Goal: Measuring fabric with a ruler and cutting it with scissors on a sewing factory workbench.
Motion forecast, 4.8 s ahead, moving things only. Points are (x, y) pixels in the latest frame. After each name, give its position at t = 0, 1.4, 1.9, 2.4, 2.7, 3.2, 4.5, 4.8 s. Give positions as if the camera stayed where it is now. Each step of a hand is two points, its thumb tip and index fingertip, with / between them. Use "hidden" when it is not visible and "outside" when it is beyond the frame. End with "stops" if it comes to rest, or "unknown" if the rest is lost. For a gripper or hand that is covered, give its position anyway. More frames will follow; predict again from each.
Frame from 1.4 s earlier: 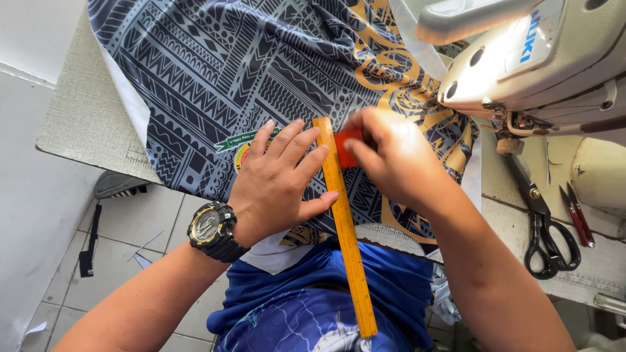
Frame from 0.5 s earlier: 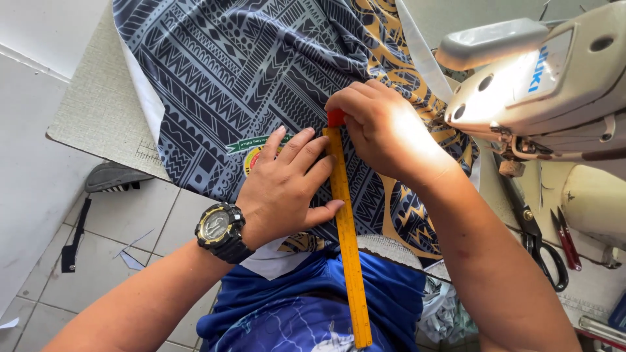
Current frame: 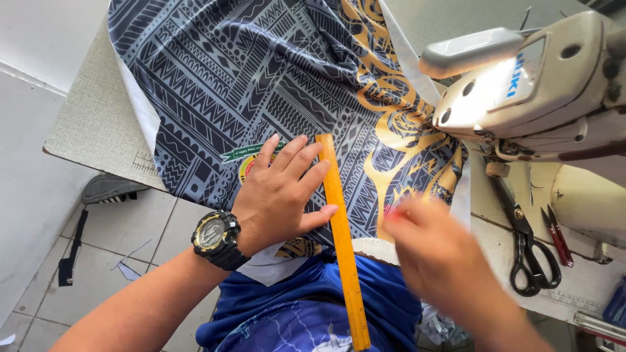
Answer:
yellow ruler: (342, 242) (547, 229) stops
red tailor's chalk: (390, 212) (573, 270) stops
navy and gold patterned fabric: (284, 108) (334, 120) (364, 92) (355, 98) (364, 214) (398, 228) (364, 149) (367, 144)
large black scissors: (521, 223) (521, 223) (521, 223) (521, 223) (521, 223) (521, 223) (568, 270) (546, 250)
small grey fabric scrap: hidden hidden hidden (517, 312) outside hidden hidden hidden
left hand: (335, 208)/(326, 166) (436, 71)/(422, 25) (463, 60)/(453, 39) (419, 75)/(424, 64) (459, 230)/(465, 224) (446, 277)/(453, 271) (446, 103)/(455, 70) (434, 75)/(433, 43)
right hand: (396, 231)/(386, 230) (521, 156)/(525, 148) (517, 168)/(518, 169) outside/(547, 339) outside outside (500, 230)/(530, 198) (439, 194)/(477, 151)

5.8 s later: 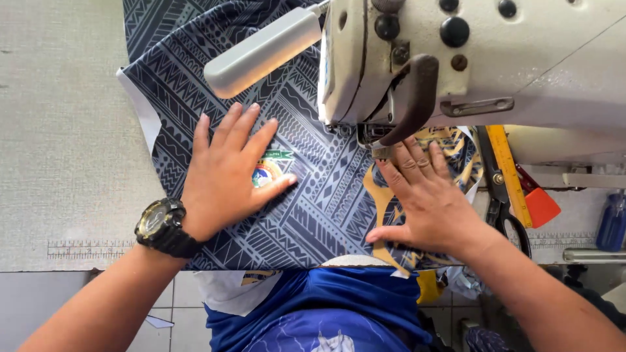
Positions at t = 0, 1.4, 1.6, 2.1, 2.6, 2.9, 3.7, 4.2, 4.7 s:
navy and gold patterned fabric: (293, 156) hidden (299, 148) (291, 129) (279, 148) (279, 148) (279, 148) (279, 148) (263, 135)
black zipper: hidden hidden hidden outside (624, 313) (349, 318) (384, 304) outside (365, 259)
right hand: (366, 243)/(378, 147) outside outside outside outside/(600, 297) (358, 327)/(339, 308) (477, 301)/(478, 281) outside (367, 216)/(370, 209)

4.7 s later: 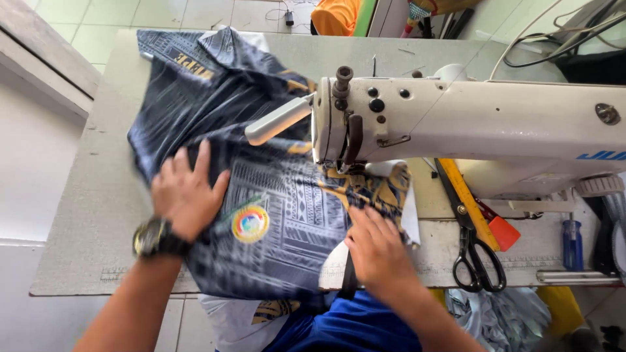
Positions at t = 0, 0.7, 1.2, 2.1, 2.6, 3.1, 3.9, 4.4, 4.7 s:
navy and gold patterned fabric: (269, 181) (288, 226) (289, 234) (308, 243) (315, 233) (315, 224) (315, 236) (316, 231) (315, 231)
black zipper: (350, 276) (431, 351) hidden hidden hidden hidden hidden hidden hidden
left hand: (228, 176)/(204, 149) (301, 230)/(296, 185) (289, 278)/(262, 224) (325, 235)/(322, 196) (296, 211)/(288, 169) (291, 190)/(281, 148) (241, 274)/(224, 234) stops
right hand: (349, 239)/(352, 234) (415, 296)/(412, 303) (390, 318)/(403, 331) (372, 230)/(382, 197) (378, 217)/(389, 186) (380, 203)/(389, 173) (460, 340)/(470, 350) (476, 313)/(476, 315) (478, 316)/(478, 314)

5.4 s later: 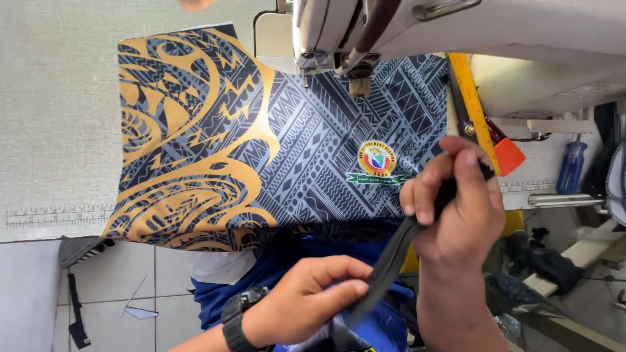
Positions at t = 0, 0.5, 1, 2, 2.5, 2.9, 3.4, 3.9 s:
navy and gold patterned fabric: (284, 152) (284, 152) (284, 152) (284, 152) (284, 152) (284, 152) (297, 118) (286, 105)
black zipper: (401, 244) (413, 226) (336, 282) (318, 228) (321, 237) (305, 229) (312, 174) (304, 147)
left hand: (366, 289)/(379, 280) (327, 264)/(332, 254) (302, 262)/(317, 231) (305, 198)/(305, 200) (306, 213)/(309, 218) (297, 185)/(293, 200) (292, 152)/(290, 123) (294, 142)/(299, 115)
right hand: (471, 156)/(446, 145) (491, 177)/(483, 158) (329, 248)/(314, 242) (317, 236)/(311, 243) (322, 239)/(313, 244) (310, 236)/(305, 238) (314, 172)/(315, 144) (309, 132)/(305, 111)

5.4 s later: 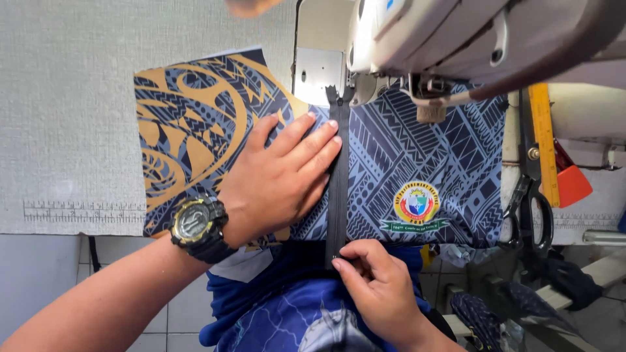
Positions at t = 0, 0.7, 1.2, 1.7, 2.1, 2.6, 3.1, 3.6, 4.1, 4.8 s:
black zipper: (337, 181) (339, 177) (340, 184) (343, 187) (342, 189) (342, 183) (341, 182) (346, 183) stops
left hand: (328, 180)/(339, 143) (343, 209)/(338, 139) (345, 216)/(335, 146) (347, 215)/(338, 149) (349, 214)/(339, 151) (348, 214)/(341, 149) (346, 215)/(339, 147) (352, 212)/(342, 139) (355, 218)/(346, 150) (355, 218)/(345, 145)
right hand: (339, 265)/(345, 257) (342, 261)/(341, 252) (373, 124)/(371, 112) (355, 111)/(352, 106) (353, 141)/(351, 137) (357, 102)/(355, 97) (356, 133)/(353, 114) (356, 135)/(357, 107) (359, 149)/(360, 116) (355, 151)/(357, 109)

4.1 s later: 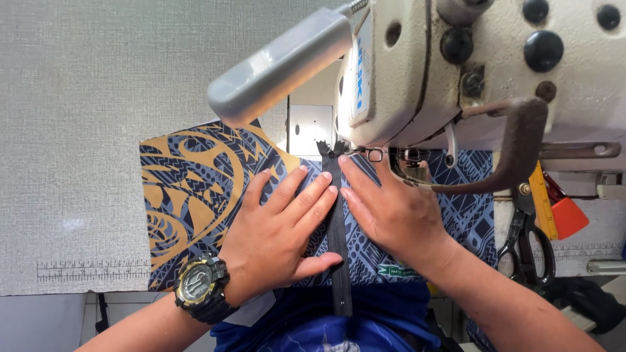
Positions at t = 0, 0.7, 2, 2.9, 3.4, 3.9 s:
right hand: (345, 190)/(343, 160) (343, 190)/(342, 151) (350, 191)/(345, 165) (351, 190)/(347, 163) (603, 252)/(605, 236) (618, 228)/(613, 208)

